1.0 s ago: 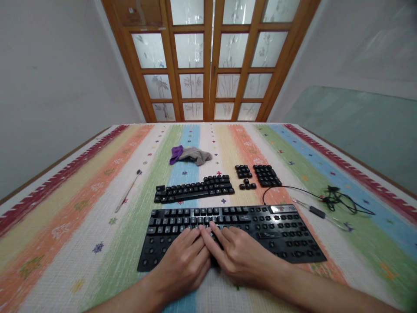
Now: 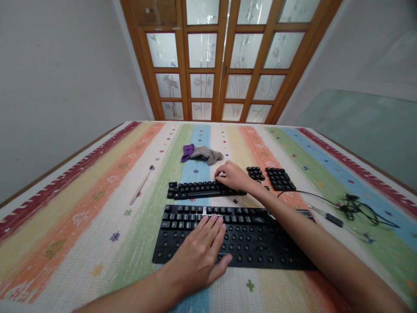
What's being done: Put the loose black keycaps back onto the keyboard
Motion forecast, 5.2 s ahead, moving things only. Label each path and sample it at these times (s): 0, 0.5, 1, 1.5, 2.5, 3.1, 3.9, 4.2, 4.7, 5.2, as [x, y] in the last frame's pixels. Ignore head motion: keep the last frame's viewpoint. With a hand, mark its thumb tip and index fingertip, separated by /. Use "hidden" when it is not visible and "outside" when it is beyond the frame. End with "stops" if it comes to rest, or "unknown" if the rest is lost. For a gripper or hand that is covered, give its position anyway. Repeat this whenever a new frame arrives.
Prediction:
small black keycap: [217, 180] [215, 177] [216, 171] [229, 219] [230, 224] [227, 226] hidden hidden hidden hidden
small black keycap: [223, 178] [223, 178] [223, 178] [223, 178] [223, 178] [223, 178] [222, 178] [221, 176] [233, 192] [237, 221]
right hand: [219, 178]/[215, 180] [215, 175]/[213, 177] [216, 173]/[213, 171] [236, 218]/[231, 220] [239, 230]/[232, 233] [233, 250]/[220, 236] [222, 177]/[221, 179] [221, 176]/[220, 178] [234, 196]/[234, 195] [245, 230]/[239, 231]

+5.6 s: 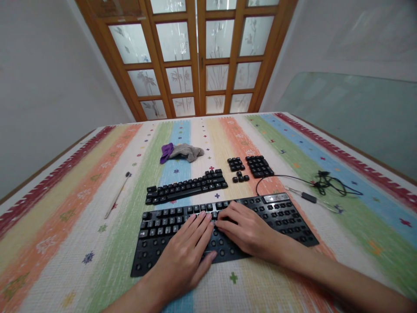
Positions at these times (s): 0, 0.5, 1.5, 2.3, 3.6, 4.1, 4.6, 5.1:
left hand: [211, 251]/[216, 225] [211, 251]/[216, 225] [212, 252]/[217, 225] [212, 252]/[217, 225] [219, 227]/[221, 224] [218, 229]/[219, 229] [221, 240]/[227, 225] [221, 241]/[226, 226]
right hand: [224, 226]/[216, 226] [224, 227]/[217, 228] [225, 226]/[219, 227] [223, 230]/[220, 231] [227, 232]/[221, 232] [223, 230]/[218, 231] [226, 176]/[223, 179] [223, 170]/[219, 171]

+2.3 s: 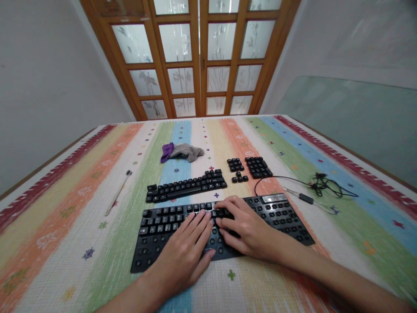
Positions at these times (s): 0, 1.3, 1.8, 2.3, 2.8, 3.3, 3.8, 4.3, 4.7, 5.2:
small black keycap: [207, 173] [207, 173] [207, 173] [207, 173] [207, 173] [206, 173] [206, 171] [206, 172] [217, 178] [227, 215]
left hand: [210, 249]/[216, 223] [218, 225]/[220, 222] [217, 227]/[218, 227] [219, 238]/[225, 223] [220, 239]/[225, 224] stops
right hand: [222, 228]/[219, 229] [226, 230]/[220, 230] [222, 229]/[217, 229] [225, 176]/[223, 179] [223, 170]/[218, 171] [207, 171]/[206, 173] [205, 168]/[207, 171] [205, 167]/[207, 169] [219, 177]/[219, 182] [228, 217]/[227, 220]

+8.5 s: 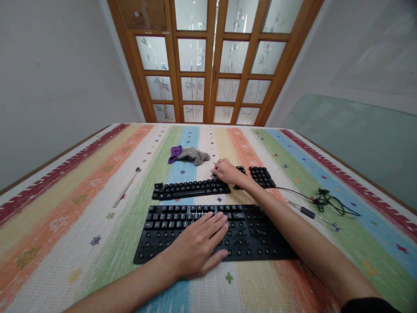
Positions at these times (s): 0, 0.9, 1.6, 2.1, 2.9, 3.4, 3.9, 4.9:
small black keycap: [213, 173] [233, 221] [234, 220] [234, 221] [233, 222] [233, 222] [235, 222] hidden
left hand: [226, 254]/[231, 228] [224, 249]/[232, 228] [223, 249]/[232, 226] [223, 249]/[232, 227] [223, 249]/[232, 227] [223, 249]/[232, 226] [223, 248]/[232, 226] [227, 257]/[237, 235]
right hand: [211, 170]/[214, 174] [234, 223]/[232, 225] [238, 226]/[231, 226] [238, 226]/[232, 226] [237, 227]/[231, 226] [238, 227]/[231, 225] [237, 230]/[234, 229] [234, 187]/[233, 190]

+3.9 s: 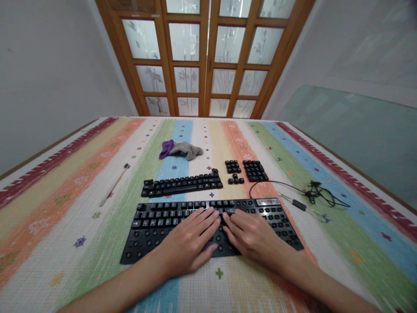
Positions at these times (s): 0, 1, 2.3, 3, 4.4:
medium-width black keycap: [215, 171] [215, 171] [218, 171] [232, 219] [233, 220]
left hand: [213, 245]/[223, 222] [217, 253]/[228, 231] [217, 260]/[227, 241] [217, 257]/[228, 242] [217, 258]/[224, 246]
right hand: [227, 226]/[225, 225] [226, 182]/[225, 186] [220, 171]/[217, 170] [238, 222]/[232, 226] [231, 243]/[220, 224]

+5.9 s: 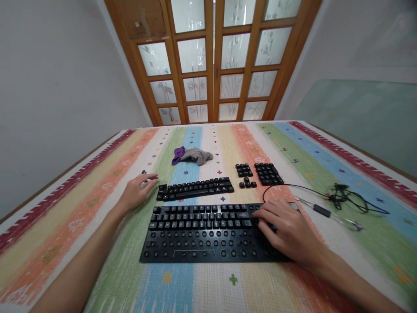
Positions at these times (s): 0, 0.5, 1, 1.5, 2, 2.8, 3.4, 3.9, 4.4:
wide black keycap: [162, 187] [163, 187] [152, 177] [144, 229] [151, 236] [152, 234] stops
left hand: [158, 180]/[158, 178] [164, 186]/[164, 187] [151, 177]/[152, 177] [137, 230]/[143, 227] [147, 235]/[150, 235] [150, 233]/[151, 234] [151, 232]/[151, 239] [150, 232]/[151, 237] [153, 232]/[149, 236]
right hand: [262, 216]/[256, 221] [261, 218]/[252, 218] [255, 225]/[248, 229] [254, 227]/[246, 229] [211, 255]/[205, 258] [167, 257]/[160, 245] [167, 258]/[159, 246] [165, 257]/[160, 248] [160, 253]/[162, 250]

